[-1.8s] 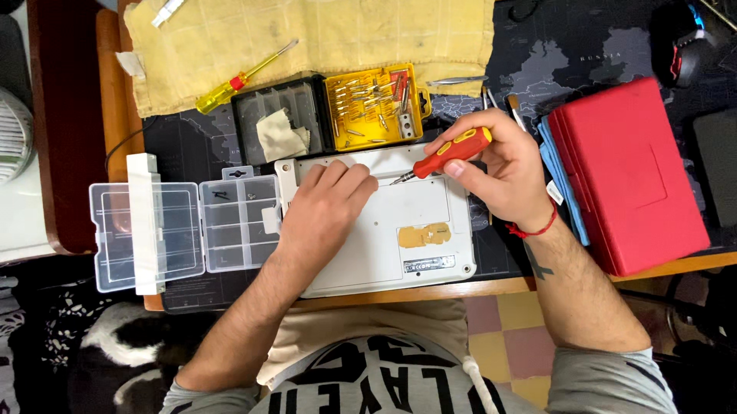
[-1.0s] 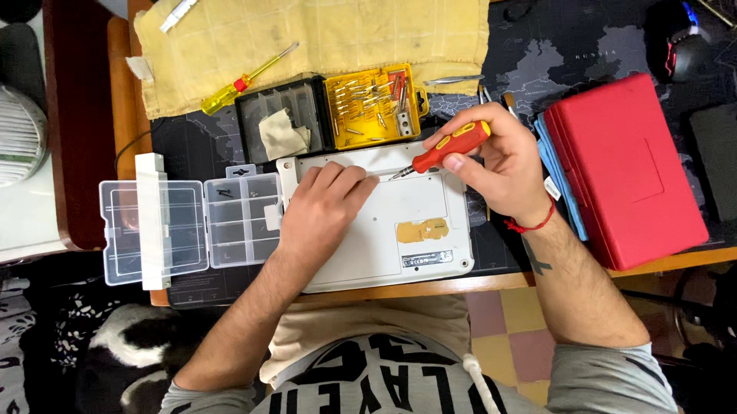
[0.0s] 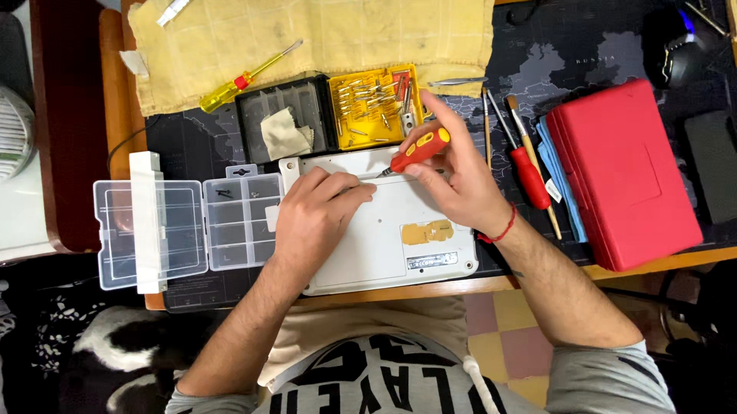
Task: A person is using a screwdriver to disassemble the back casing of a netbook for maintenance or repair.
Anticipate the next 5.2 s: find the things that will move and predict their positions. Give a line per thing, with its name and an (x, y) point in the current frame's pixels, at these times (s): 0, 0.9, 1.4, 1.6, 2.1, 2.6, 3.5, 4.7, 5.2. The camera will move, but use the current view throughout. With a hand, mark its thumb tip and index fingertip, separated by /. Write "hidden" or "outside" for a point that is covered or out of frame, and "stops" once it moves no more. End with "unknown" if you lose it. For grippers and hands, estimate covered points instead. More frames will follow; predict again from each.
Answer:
red and yellow screwdriver: (418, 152) (406, 162) (399, 171) (392, 168) (392, 164) (390, 169) (381, 177) (376, 180) (373, 185)
left hand: (357, 185)/(371, 197) (366, 189)/(369, 193) (365, 193)/(371, 193) (366, 193)/(372, 193) (365, 193)/(372, 194) (363, 192)/(371, 195) (362, 193)/(370, 193) (363, 197)/(368, 195) (364, 200)/(369, 194)
right hand: (407, 166)/(426, 94) (399, 175)/(407, 134) (395, 180)/(395, 139) (392, 177)/(393, 123) (392, 175)/(394, 123) (391, 181)/(392, 140) (368, 193)/(371, 163) (376, 190)/(377, 170) (375, 193)/(374, 182)

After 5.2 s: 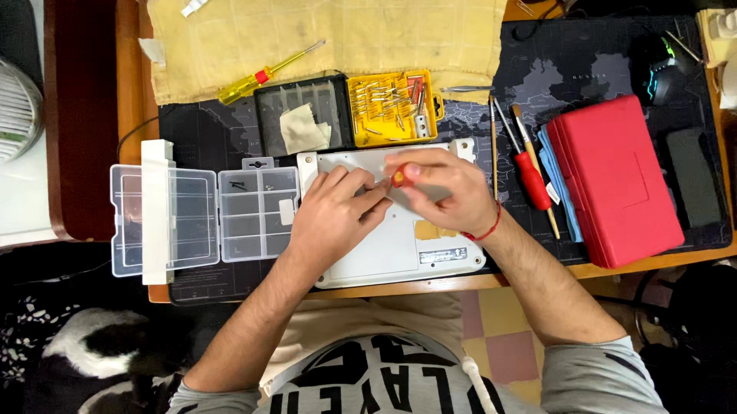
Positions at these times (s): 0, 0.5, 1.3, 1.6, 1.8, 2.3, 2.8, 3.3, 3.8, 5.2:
red and yellow screwdriver: (398, 177) (395, 182) (404, 168) (413, 163) (408, 167) (407, 170) (410, 167) (405, 168) (406, 183) (404, 169)
left hand: (380, 195)/(385, 190) (382, 197)/(380, 193) (380, 191)/(383, 192) (380, 189)/(384, 190) (381, 190)/(386, 189) (381, 189)/(382, 189) (378, 189)/(378, 187) (374, 187)/(377, 187) (381, 220)/(380, 213) (362, 198)/(355, 204)
right hand: (398, 187)/(401, 174) (393, 192)/(394, 180) (402, 181)/(408, 160) (408, 175)/(431, 148) (401, 174)/(406, 158) (408, 179)/(419, 161) (401, 184)/(422, 159) (408, 176)/(412, 166) (394, 194)/(400, 169) (393, 185)/(415, 162)

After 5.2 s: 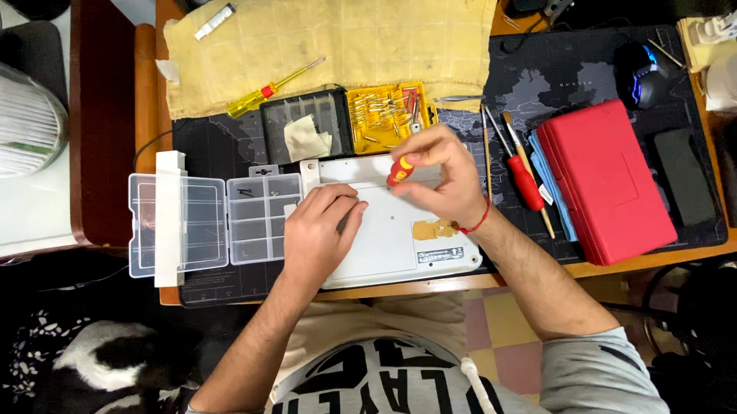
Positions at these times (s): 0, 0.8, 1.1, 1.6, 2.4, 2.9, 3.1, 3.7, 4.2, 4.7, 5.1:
right hand: (391, 187)/(411, 165) (393, 180)/(400, 166) (398, 177)/(395, 172) (390, 178)/(405, 168) (382, 191)/(381, 165) (390, 192)/(396, 176) (393, 179)/(396, 171) (386, 180)/(390, 160) (401, 167)/(408, 157) (391, 183)/(405, 163) (391, 181)/(409, 165)

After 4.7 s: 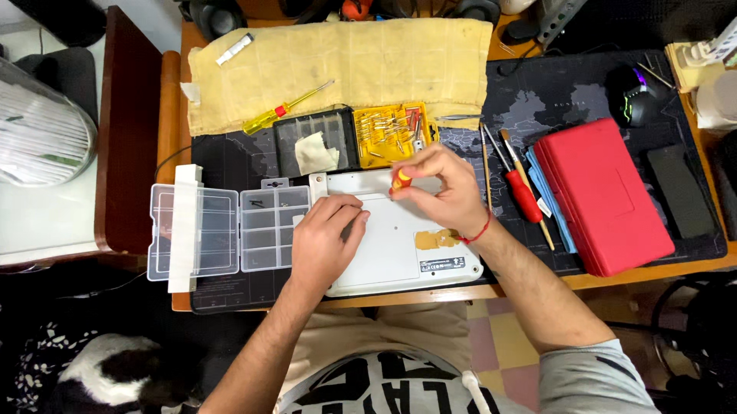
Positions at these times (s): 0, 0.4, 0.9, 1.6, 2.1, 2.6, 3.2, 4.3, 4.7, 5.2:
red and yellow screwdriver: (400, 182) (401, 181) (399, 187) (401, 181) (399, 184) (401, 179) (403, 178) (402, 179) (432, 164) (423, 171)
left hand: (364, 211)/(361, 218) (365, 212)/(361, 217) (364, 212)/(361, 218) (365, 212)/(362, 217) (364, 212)/(361, 219) (365, 212)/(362, 217) (365, 212)/(362, 217) (368, 214)/(366, 216) (391, 225)/(390, 204) (392, 248)/(393, 235)
right hand: (394, 194)/(407, 175) (394, 192)/(410, 177) (409, 178)/(395, 174) (396, 185)/(406, 173) (392, 190)/(400, 180) (395, 188)/(412, 170) (396, 186)/(418, 172) (399, 185)/(397, 160) (437, 162)/(441, 139) (424, 170)/(428, 145)

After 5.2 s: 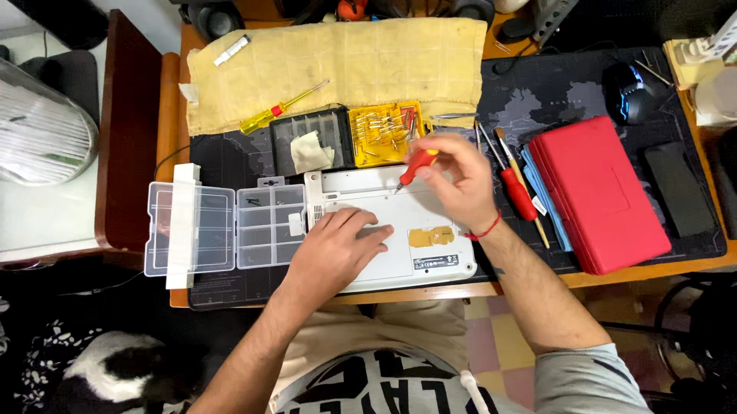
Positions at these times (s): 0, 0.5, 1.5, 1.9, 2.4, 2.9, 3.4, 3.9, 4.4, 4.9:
red and yellow screwdriver: (415, 168) (402, 174) (392, 181) (397, 182) (423, 163) (422, 166) (423, 168) (424, 169) (432, 162) (379, 179)
left hand: (385, 245)/(386, 232) (379, 235)/(376, 235) (380, 231)/(383, 216) (382, 233)/(386, 215) (396, 243)/(394, 221) (394, 247)/(391, 226) (404, 239)/(394, 203) (399, 233)/(384, 199) (381, 255)/(378, 239) (267, 261)/(276, 255)
right hand: (415, 167)/(419, 142) (402, 177)/(399, 154) (382, 194)/(383, 171) (390, 189)/(391, 166) (425, 163)/(432, 138) (424, 164)/(431, 139) (423, 165)/(430, 140) (421, 169)/(428, 143) (433, 164)/(442, 136) (371, 198)/(378, 153)

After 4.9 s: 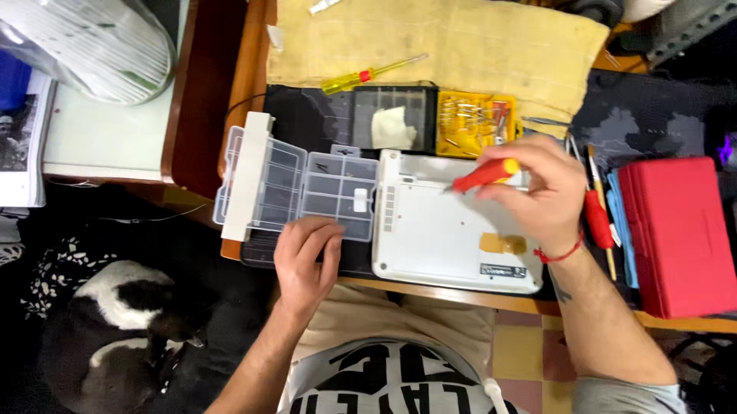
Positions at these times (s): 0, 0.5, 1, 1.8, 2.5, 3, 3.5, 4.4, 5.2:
red and yellow screwdriver: (481, 176) (380, 167) (378, 169) (492, 154) (560, 171) (573, 165) (572, 170) (605, 166) (605, 166)
left hand: (337, 234)/(345, 229) (336, 221)/(334, 193) (346, 221)/(344, 192) (420, 214)/(420, 190) (455, 245)/(466, 243) (440, 247)/(444, 229) (444, 238)/(445, 241) (502, 186)/(509, 183) (514, 197)/(517, 198)
right hand: (467, 194)/(488, 148) (375, 177)/(374, 150) (370, 180)/(370, 154) (507, 149)/(505, 125) (572, 166)/(568, 144) (588, 159)/(583, 142) (591, 164)/(585, 143) (619, 164)/(624, 142) (614, 157)/(623, 143)

